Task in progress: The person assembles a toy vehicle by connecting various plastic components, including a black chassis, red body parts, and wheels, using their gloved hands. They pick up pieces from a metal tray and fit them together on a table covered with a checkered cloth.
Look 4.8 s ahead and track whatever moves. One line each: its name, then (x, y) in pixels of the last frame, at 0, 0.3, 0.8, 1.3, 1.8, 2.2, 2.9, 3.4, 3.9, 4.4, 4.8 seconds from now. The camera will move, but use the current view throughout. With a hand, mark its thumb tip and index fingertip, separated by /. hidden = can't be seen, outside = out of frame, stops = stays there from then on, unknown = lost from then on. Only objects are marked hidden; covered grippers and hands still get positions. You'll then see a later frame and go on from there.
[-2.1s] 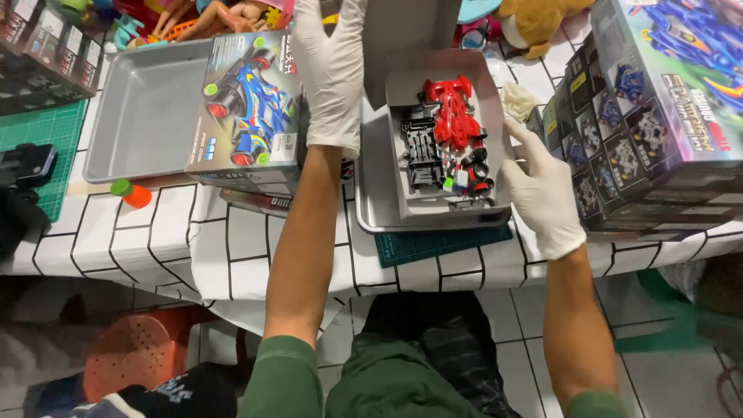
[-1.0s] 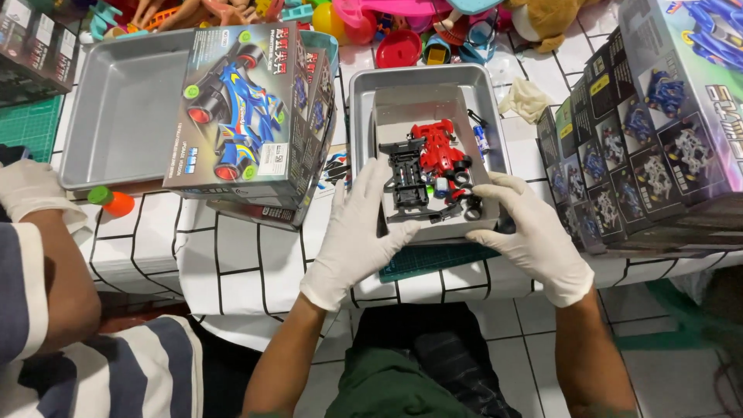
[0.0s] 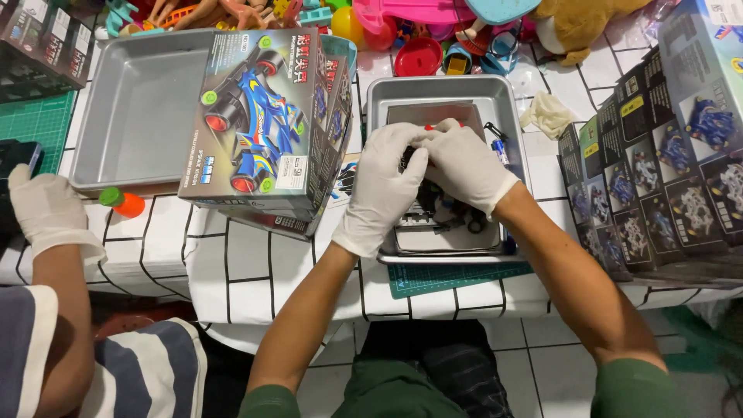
black toy car chassis: (418, 186) (422, 173) (427, 119) (402, 110) (389, 115) (387, 118) (380, 117) (384, 114) stops
red toy car body shell: (431, 128) (431, 128) (431, 128) (431, 128) (431, 128) (442, 149) (446, 159) (435, 150) (429, 132) (429, 132) (439, 131)
toy car sticker sheet: hidden hidden (426, 199) (426, 199) (426, 199) (426, 199) (426, 199) (426, 199) (426, 199) (426, 194) (436, 187)
left hand: (429, 150)/(433, 135) (406, 142)/(395, 110) (413, 146)/(421, 144) (401, 137)/(399, 126) (396, 134)/(394, 127) (395, 136)/(395, 129) (392, 136)/(391, 124) (390, 135)/(393, 126) (386, 133)/(389, 128) stops
right hand: (420, 169)/(421, 152) (432, 171)/(424, 135) (453, 118)/(465, 83) (453, 211)/(454, 195) (482, 161)/(473, 136) (453, 185)/(464, 156) (487, 153)/(482, 136) (456, 169)/(463, 159) (487, 143)/(479, 134) (450, 175)/(446, 170) (458, 171)/(460, 173)

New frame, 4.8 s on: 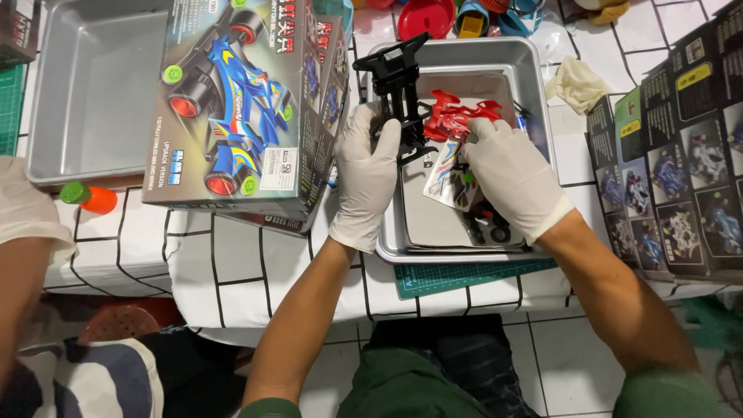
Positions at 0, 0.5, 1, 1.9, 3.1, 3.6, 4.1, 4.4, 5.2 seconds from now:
black toy car chassis: (399, 96) (398, 96) (397, 101) (402, 102) hidden hidden (435, 118) (437, 151) (443, 178)
red toy car body shell: (460, 116) (451, 128) (445, 126) stops
left hand: (394, 118)/(393, 109) (392, 122)/(389, 109) (407, 118)/(401, 103) (405, 119)/(399, 104) (413, 167)/(404, 137) (380, 163)/(373, 155) (440, 146)/(423, 114) (433, 154)/(422, 116) (428, 198)/(426, 182)
right hand: (474, 158)/(476, 160) (485, 146)/(488, 142) (452, 93)/(448, 86) (477, 113)/(474, 96) unknown

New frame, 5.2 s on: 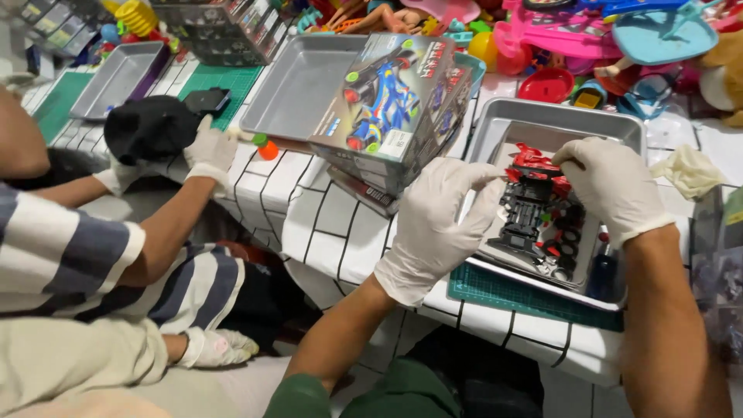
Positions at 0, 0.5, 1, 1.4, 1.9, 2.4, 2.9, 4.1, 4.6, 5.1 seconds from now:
left hand: (495, 188)/(497, 178) (449, 339)/(470, 347) (408, 332)/(436, 327) (382, 393)/(409, 382) outside/(569, 407) (575, 394)/(591, 371) (396, 264)/(397, 268) (455, 271)/(464, 229) (448, 274)/(456, 236) (450, 271)/(449, 241)
right hand: (572, 169)/(557, 165) (565, 172)/(552, 173) (562, 174)/(556, 168) (563, 167)/(559, 169) (560, 170)/(561, 160) (558, 171)/(560, 161) (566, 166)/(564, 161) (568, 199)/(567, 191) (546, 233)/(544, 218) (563, 236)/(558, 212)

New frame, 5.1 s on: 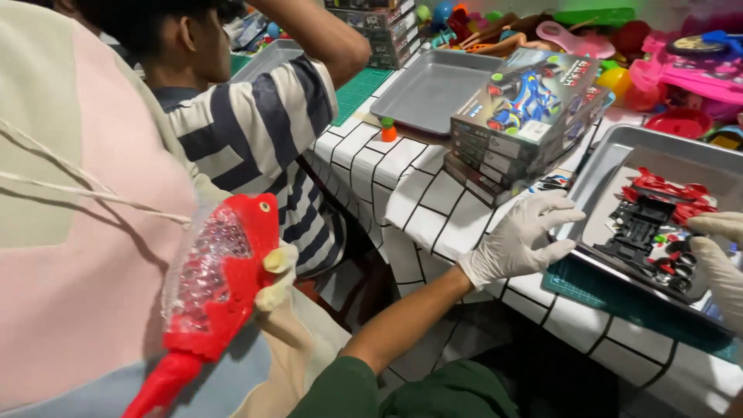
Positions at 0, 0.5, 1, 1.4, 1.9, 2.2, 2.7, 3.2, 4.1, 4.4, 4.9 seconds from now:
black toy car chassis: (639, 230) (639, 230) (634, 232) (656, 210) (654, 194) (648, 165) (640, 155) (638, 168) (623, 162) (630, 173) (636, 174)
left hand: (574, 246)/(582, 216) (625, 217)/(633, 191) (649, 202)/(651, 182) (649, 190)/(656, 161) (652, 191)/(658, 145) (640, 156)/(639, 141) (633, 153)/(630, 128) (633, 156)/(628, 133) (619, 152)/(637, 147) (629, 161)/(649, 153) (645, 169)/(656, 154)
right hand: (699, 239)/(696, 217) (707, 237)/(715, 224) (651, 214)/(664, 201) (680, 188)/(688, 166) (678, 178)/(693, 160) (714, 167)/(716, 163) (646, 216)/(649, 216) (666, 199)/(666, 188) (693, 170)/(696, 165) (703, 170)/(695, 167) (654, 174)/(662, 162)

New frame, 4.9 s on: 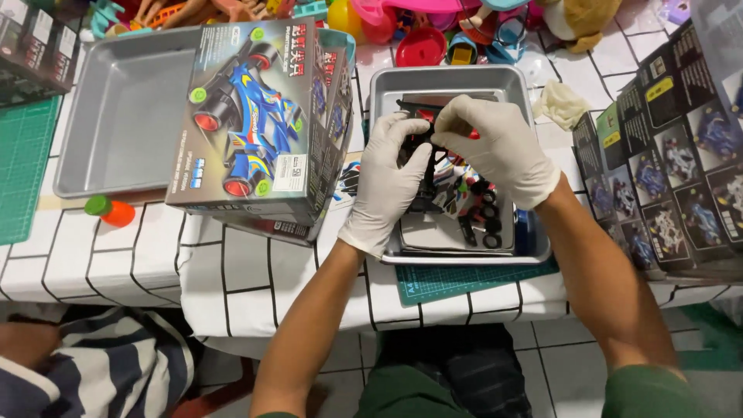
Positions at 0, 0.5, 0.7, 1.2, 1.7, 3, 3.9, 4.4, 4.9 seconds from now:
black toy car chassis: (421, 157) (423, 165) (423, 169) (424, 170) (423, 173) (424, 152) (424, 147) stops
left hand: (426, 144)/(428, 123) (430, 142)/(431, 136) (428, 143)/(430, 141) (424, 140)/(426, 142) (422, 138)/(424, 146) (420, 151)/(413, 129) (418, 142)/(407, 112) stops

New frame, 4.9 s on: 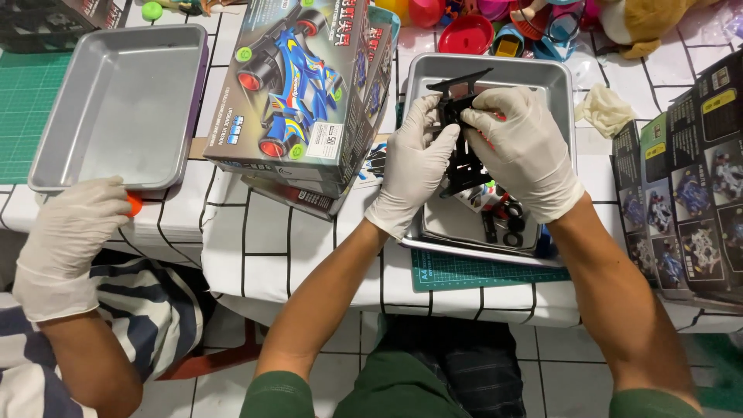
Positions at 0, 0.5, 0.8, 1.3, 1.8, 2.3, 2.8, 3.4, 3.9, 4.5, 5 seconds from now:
black toy car chassis: (460, 132) (462, 135) (463, 134) (465, 133) (465, 139) (468, 137) (465, 136) (432, 118) stops
left hand: (453, 125)/(442, 95) (456, 126)/(447, 99) (459, 128)/(447, 97) (461, 130)/(451, 98) (457, 130)/(449, 99) (460, 130)/(451, 99) (458, 126)/(447, 96) (424, 114)/(404, 82) stops
right hand: (472, 124)/(467, 118) (477, 123)/(473, 123) (476, 125)/(470, 114) (477, 123)/(472, 111) (478, 125)/(475, 120) (475, 127)/(475, 115) (472, 128)/(470, 111) (489, 152)/(496, 140) (503, 166)/(506, 153) (488, 181)/(480, 153) (522, 182)/(511, 176)

